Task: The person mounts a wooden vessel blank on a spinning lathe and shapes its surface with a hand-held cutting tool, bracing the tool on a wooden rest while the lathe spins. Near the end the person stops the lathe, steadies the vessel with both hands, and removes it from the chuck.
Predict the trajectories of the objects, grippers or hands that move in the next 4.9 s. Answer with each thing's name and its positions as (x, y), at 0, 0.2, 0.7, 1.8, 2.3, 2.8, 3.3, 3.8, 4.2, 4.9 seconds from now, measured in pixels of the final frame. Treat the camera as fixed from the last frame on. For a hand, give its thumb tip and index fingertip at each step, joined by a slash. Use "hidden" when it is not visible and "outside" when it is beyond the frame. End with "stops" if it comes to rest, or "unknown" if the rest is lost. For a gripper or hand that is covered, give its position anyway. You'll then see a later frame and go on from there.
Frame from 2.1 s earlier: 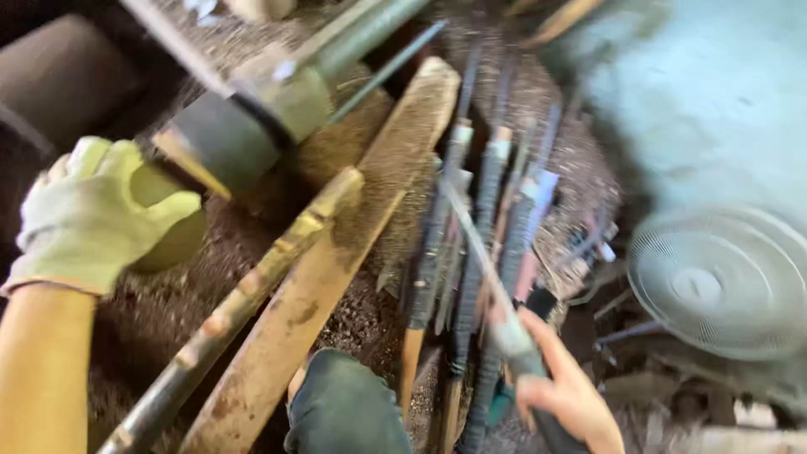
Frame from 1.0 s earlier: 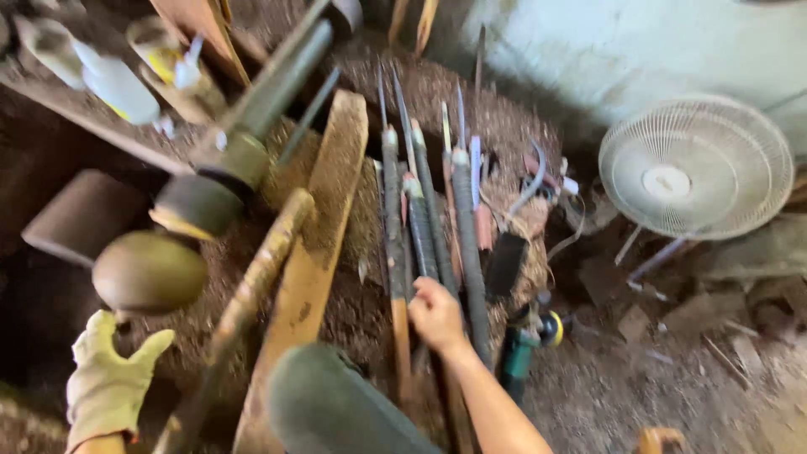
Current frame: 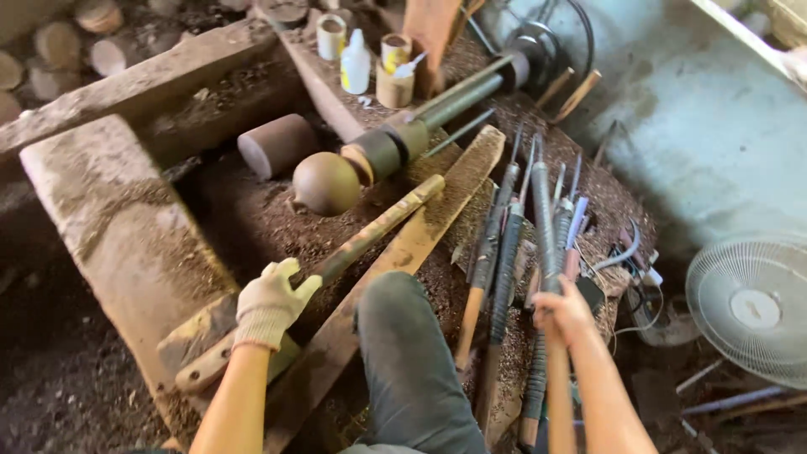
long turning tool with thin hooked blade and gray wrapped handle: (545, 227) (593, 195) (661, 278) (530, 266) (513, 234) (508, 234) (505, 243) (495, 252) (496, 256) (504, 244)
left hand: (318, 279)/(295, 266) (314, 274)/(289, 268) (364, 233)/(348, 201) (391, 224)/(379, 218) (405, 209)/(400, 204) (410, 207)/(402, 208) (415, 209)/(404, 208) (417, 213)/(402, 204) (415, 211)/(404, 204) (407, 213)/(397, 211)
right hand: (535, 297)/(541, 282) (616, 230)/(610, 241) (675, 288)/(639, 294) (542, 272)/(515, 251) (521, 236)/(486, 224) (518, 239)/(476, 223) (510, 253)/(475, 230) (499, 267)/(468, 238) (501, 272)/(469, 241) (513, 254)/(474, 235)

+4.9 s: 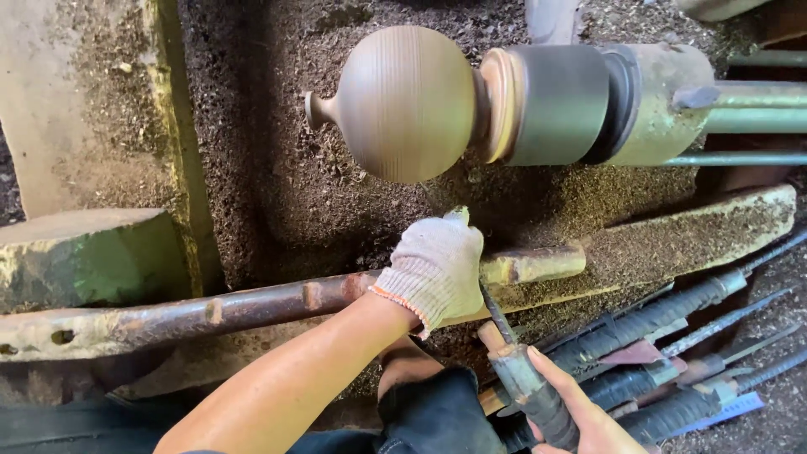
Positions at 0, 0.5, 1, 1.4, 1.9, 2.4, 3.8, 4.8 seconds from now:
long turning tool with thin hooked blade and gray wrapped handle: (545, 407) (499, 426) (475, 417) (505, 419) (492, 422) (475, 421) (572, 397) (554, 407)
left hand: (464, 285)/(458, 260) (454, 296)/(453, 266) (453, 299)/(453, 265) (456, 307)/(446, 272) (453, 300)/(450, 278) (454, 303)/(462, 276) (491, 271)/(482, 251) (490, 277)/(487, 246)
right hand: outside/(526, 356) outside/(497, 369) (465, 453)/(478, 361) outside/(496, 358) (481, 447)/(492, 360) outside/(481, 367) (565, 435)/(557, 344) (539, 441)/(543, 353)

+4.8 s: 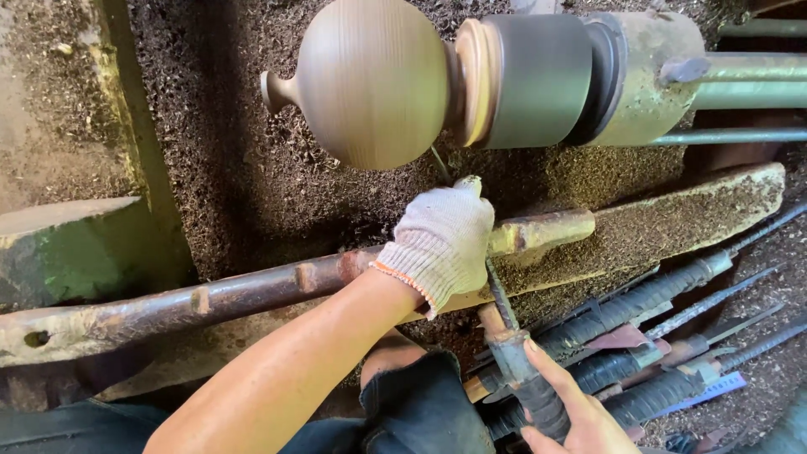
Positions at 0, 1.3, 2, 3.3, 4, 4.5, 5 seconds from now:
long turning tool with thin hooked blade and gray wrapped handle: (540, 397) (551, 400) (592, 379) (566, 388) (563, 388) (578, 386) (568, 386)
left hand: (467, 267)/(463, 233) (467, 241)/(480, 186) (476, 240)/(480, 221) (478, 241)/(482, 220) (480, 238)/(480, 213) (480, 243)/(481, 223) (480, 242)/(481, 222)
right hand: (525, 432)/(529, 342) (543, 438)/(542, 349) (595, 424)/(572, 333) (558, 432)/(554, 342) (552, 432)/(549, 341) (576, 429)/(563, 342) (563, 424)/(559, 344)

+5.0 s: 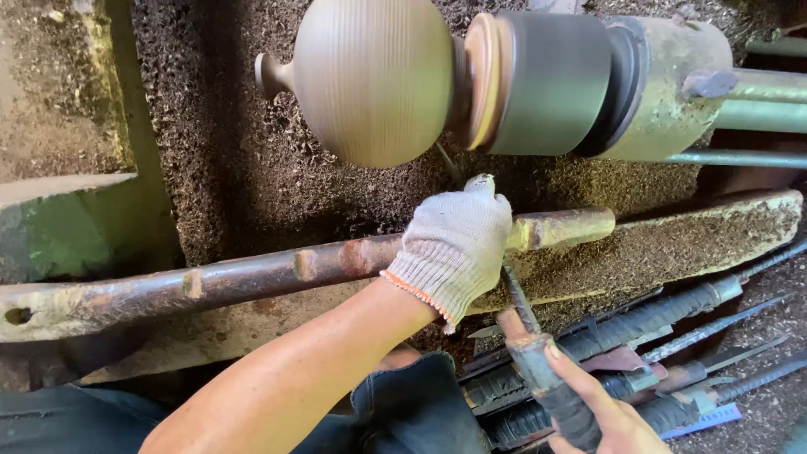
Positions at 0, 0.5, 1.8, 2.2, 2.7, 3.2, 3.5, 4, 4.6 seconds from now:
long turning tool with thin hooked blade and gray wrapped handle: (564, 401) (568, 402) (563, 395) (556, 399) (548, 398) (484, 423) (478, 415) stops
left hand: (483, 248)/(485, 227) (482, 253)/(486, 227) (478, 249)/(481, 225) (481, 250)/(484, 225) (482, 250)/(485, 222) (468, 277)/(486, 242) (462, 274)/(475, 241) (465, 274)/(471, 245) (463, 276)/(468, 246)
right hand: (556, 440)/(557, 357) (560, 438)/(552, 345) (553, 430)/(555, 346) (545, 431)/(545, 345) (538, 432)/(537, 345) (464, 448)/(496, 382) (461, 453)/(484, 361) (461, 447)/(482, 358) (456, 445)/(477, 359)

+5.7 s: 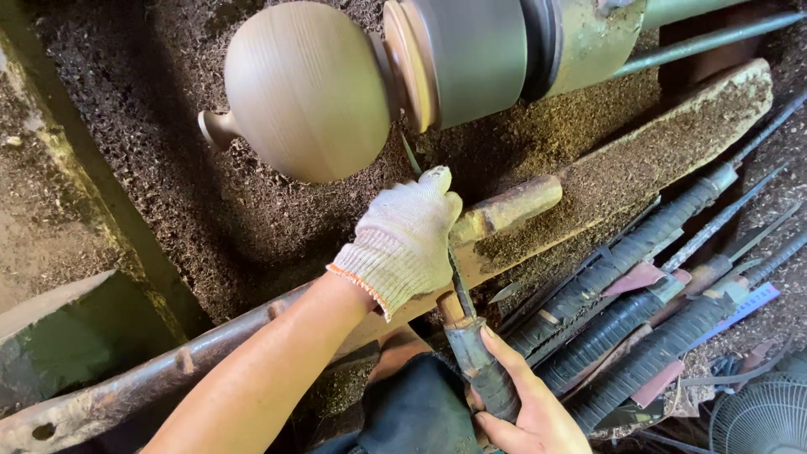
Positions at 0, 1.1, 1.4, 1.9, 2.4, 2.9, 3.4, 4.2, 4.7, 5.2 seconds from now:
long turning tool with thin hooked blade and gray wrapped handle: (493, 385) (495, 387) (496, 386) (508, 417) (533, 432) (544, 420) (559, 399) (572, 362) (593, 349) (561, 364)
left hand: (436, 250)/(438, 230) (437, 259)/(437, 234) (438, 259)/(439, 235) (423, 229)/(442, 199) (375, 188)/(386, 88) (339, 216)/(364, 145) (448, 251)/(452, 226) (457, 253)/(446, 237) (461, 262)/(446, 247) (460, 263)/(446, 241)
right hand: (479, 423)/(479, 330) (482, 425)/(482, 337) (480, 417)/(482, 330) (499, 448)/(509, 364) (536, 446)/(531, 391) (545, 436)/(542, 374) (557, 444)/(543, 349) (573, 404)/(549, 309) (598, 396)/(564, 305) (559, 406)/(539, 307)

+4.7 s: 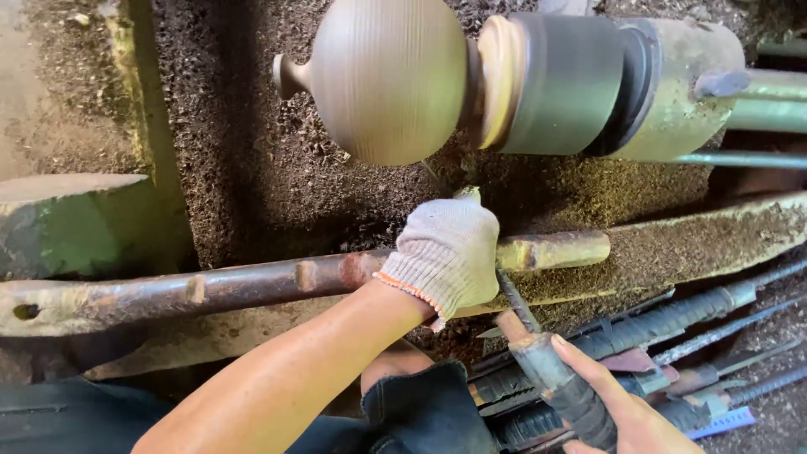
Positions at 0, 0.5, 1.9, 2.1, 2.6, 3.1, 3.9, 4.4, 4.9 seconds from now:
long turning tool with thin hooked blade and gray wrapped handle: (572, 397) (539, 402) (553, 404) (516, 404) (489, 404) (512, 406) (493, 398) (496, 395) (525, 387)
left hand: (478, 274)/(467, 255) (477, 275)/(469, 249) (466, 277)/(458, 256) (461, 278)/(458, 254) (456, 279)/(455, 254) (456, 291)/(445, 257) (451, 280)/(448, 254) (454, 283)/(449, 254) (450, 285)/(436, 256)
right hand: (564, 443)/(556, 346) (525, 442)/(534, 341) (543, 453)/(536, 343) (501, 443)/(510, 341) (467, 438)/(492, 341) (496, 444)/(505, 348) (475, 446)/(491, 343) (481, 444)/(495, 341) (522, 437)/(511, 334)

